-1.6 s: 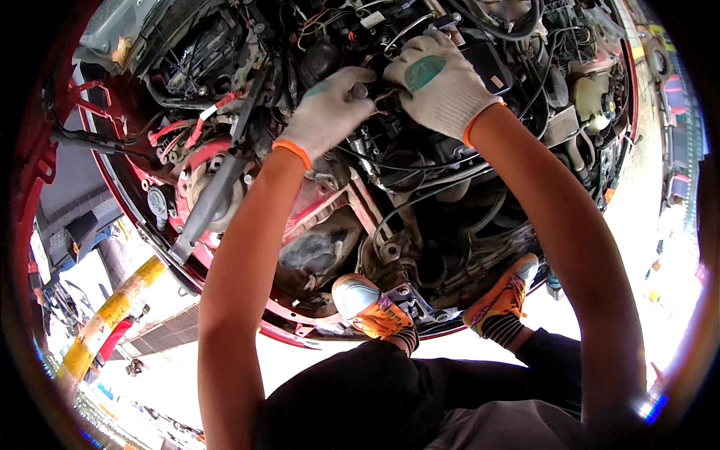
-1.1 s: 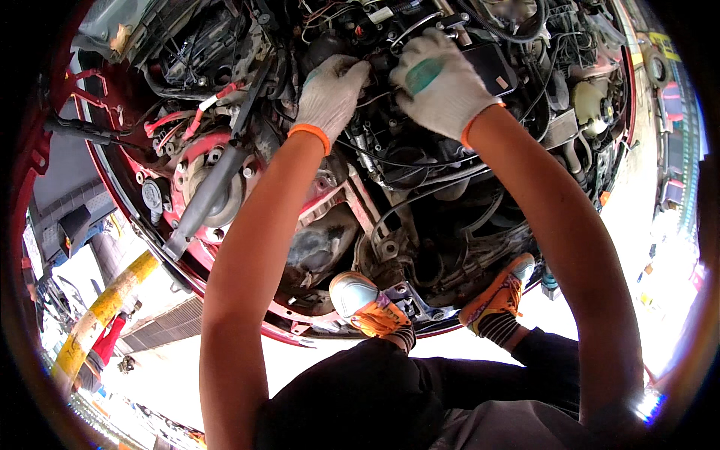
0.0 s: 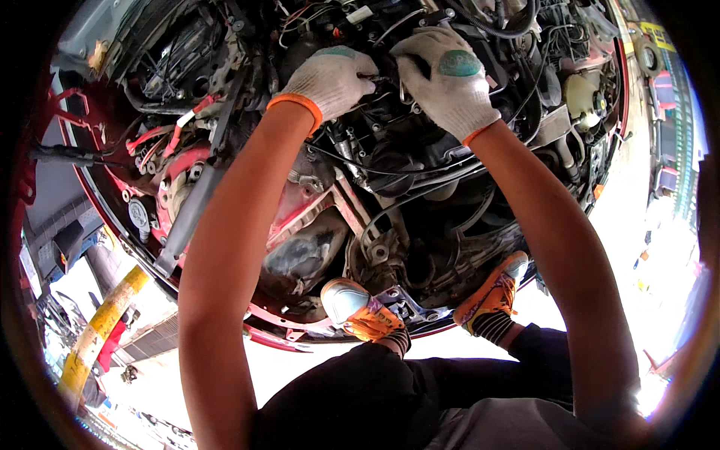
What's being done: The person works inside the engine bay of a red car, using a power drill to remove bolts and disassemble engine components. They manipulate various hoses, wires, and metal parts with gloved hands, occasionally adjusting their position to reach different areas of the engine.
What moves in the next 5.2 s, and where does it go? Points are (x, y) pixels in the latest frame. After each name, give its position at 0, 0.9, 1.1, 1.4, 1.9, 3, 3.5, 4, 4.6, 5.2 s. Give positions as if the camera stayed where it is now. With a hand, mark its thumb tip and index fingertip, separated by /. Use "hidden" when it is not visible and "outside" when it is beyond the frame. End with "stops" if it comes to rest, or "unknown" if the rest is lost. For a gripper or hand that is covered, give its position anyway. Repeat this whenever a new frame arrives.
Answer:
left hand: (367, 85)/(367, 71) (350, 92)/(346, 92) (365, 97)/(359, 86) (353, 98)/(345, 85) (368, 99)/(344, 79) (379, 78)/(370, 71) (373, 71)/(368, 64) (382, 90)/(374, 83) (375, 85)/(371, 77) (339, 156)/(340, 151)
right hand: (402, 59)/(400, 51) (402, 60)/(400, 53) (396, 64)/(394, 56) (396, 60)/(395, 53) (396, 61)/(396, 53) (412, 55)/(406, 46) (411, 55)/(405, 48) (409, 56)/(405, 50) (409, 55)/(405, 47) (418, 49)/(414, 41)

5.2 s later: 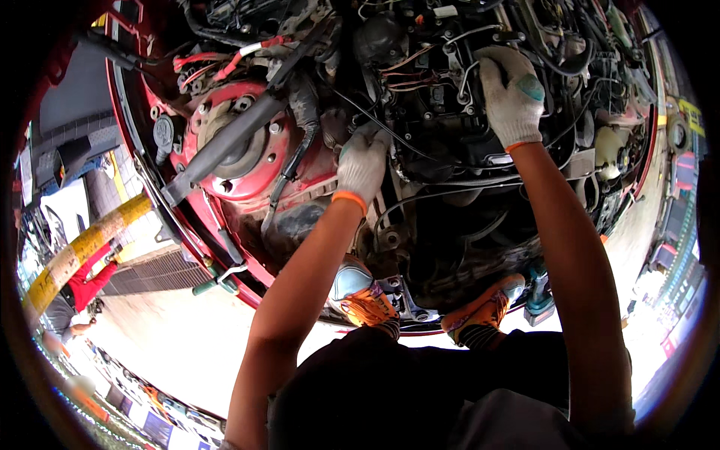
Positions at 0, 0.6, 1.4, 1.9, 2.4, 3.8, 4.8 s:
left hand: (382, 136)/(382, 132) (357, 140)/(354, 130) (354, 127)/(370, 126) (394, 169)/(394, 170) (406, 152)/(412, 144) (384, 181)/(385, 173) (353, 223)/(358, 187)
right hand: (486, 60)/(483, 52) (486, 58)/(483, 51) (497, 51)/(491, 45) (503, 47)/(501, 43) (506, 50)/(503, 48) (475, 179)/(473, 176) (421, 186)/(411, 189)

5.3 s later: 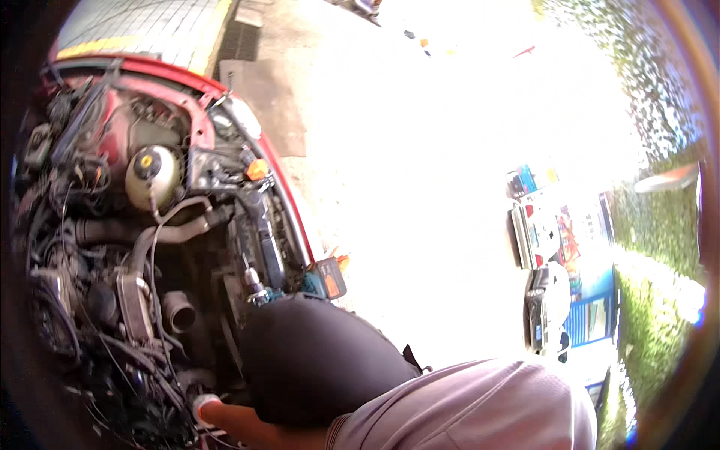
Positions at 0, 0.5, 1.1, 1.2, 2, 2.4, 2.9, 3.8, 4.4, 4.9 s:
left hand: (195, 416)/(180, 407) (158, 395)/(142, 382) (138, 388)/(123, 375) (134, 391)/(118, 377) unknown
right hand: (202, 373)/(206, 372) (180, 358)/(183, 356) (166, 353)/(167, 350) (163, 354)/(164, 351) (98, 343)/(95, 335) (59, 276)/(56, 263) (86, 296)/(77, 283) (88, 374)/(80, 351) (92, 394)/(88, 375) (153, 179)/(162, 172)

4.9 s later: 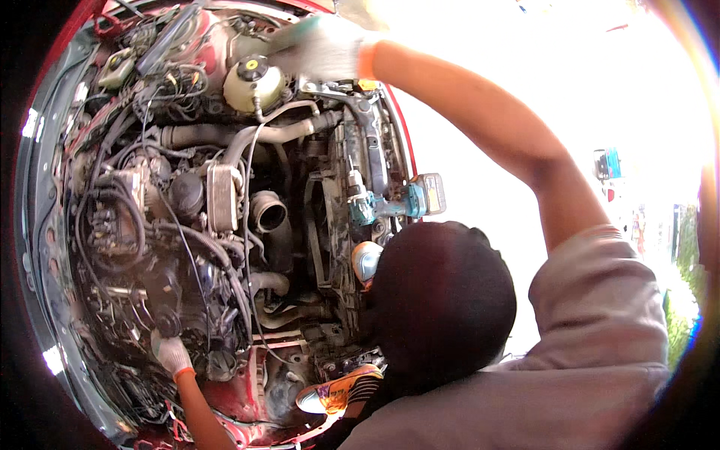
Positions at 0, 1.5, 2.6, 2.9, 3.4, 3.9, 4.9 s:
teal cordless drill: (391, 205) (380, 125) stops
left hand: (165, 329)/(160, 327) (163, 339)/(151, 337) (159, 339)/(151, 337) (157, 339)/(149, 338) (159, 334)/(151, 336) (159, 340)/(150, 340) (168, 341)/(166, 345)
right hand: (272, 66)/(280, 64) (385, 142)/(385, 127) (404, 250)/(411, 250) (404, 249)/(408, 247) (396, 213)/(396, 206) (400, 229)/(396, 218) (398, 219)/(398, 216)

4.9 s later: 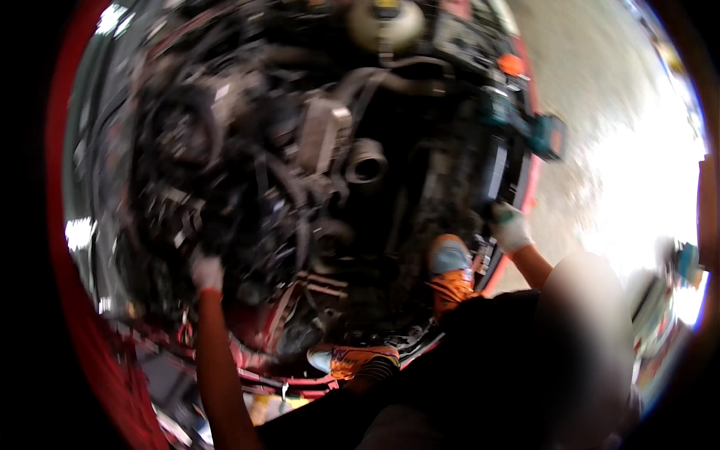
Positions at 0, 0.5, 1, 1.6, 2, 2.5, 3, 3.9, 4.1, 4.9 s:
left hand: (213, 247)/(209, 249) (205, 249)/(206, 243) (198, 251)/(196, 243) (401, 207)/(407, 203) (307, 234)/(317, 221) (217, 265)/(219, 255) (231, 226)/(225, 221) (231, 231)/(220, 225) stops
right hand: (490, 219)/(491, 216) (505, 210)/(508, 200) (506, 204)/(506, 195) (424, 199)/(418, 187) (328, 227)/(318, 213) (205, 202)/(205, 191) (194, 186)/(198, 176) (188, 195)/(192, 184) stops

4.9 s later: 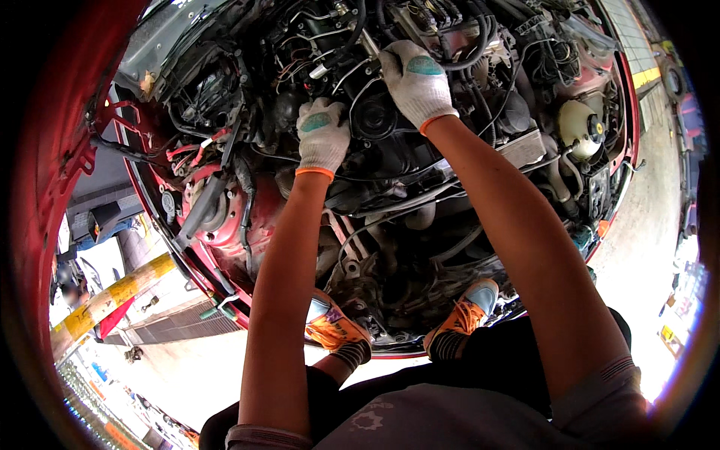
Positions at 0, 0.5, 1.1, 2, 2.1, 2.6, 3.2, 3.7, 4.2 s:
right hand: (384, 54)/(391, 52) (384, 53)/(391, 50) (386, 52)/(394, 48) (396, 47)/(404, 45) (396, 47)/(404, 44) (398, 52)/(405, 49) (400, 50)/(404, 48) stops

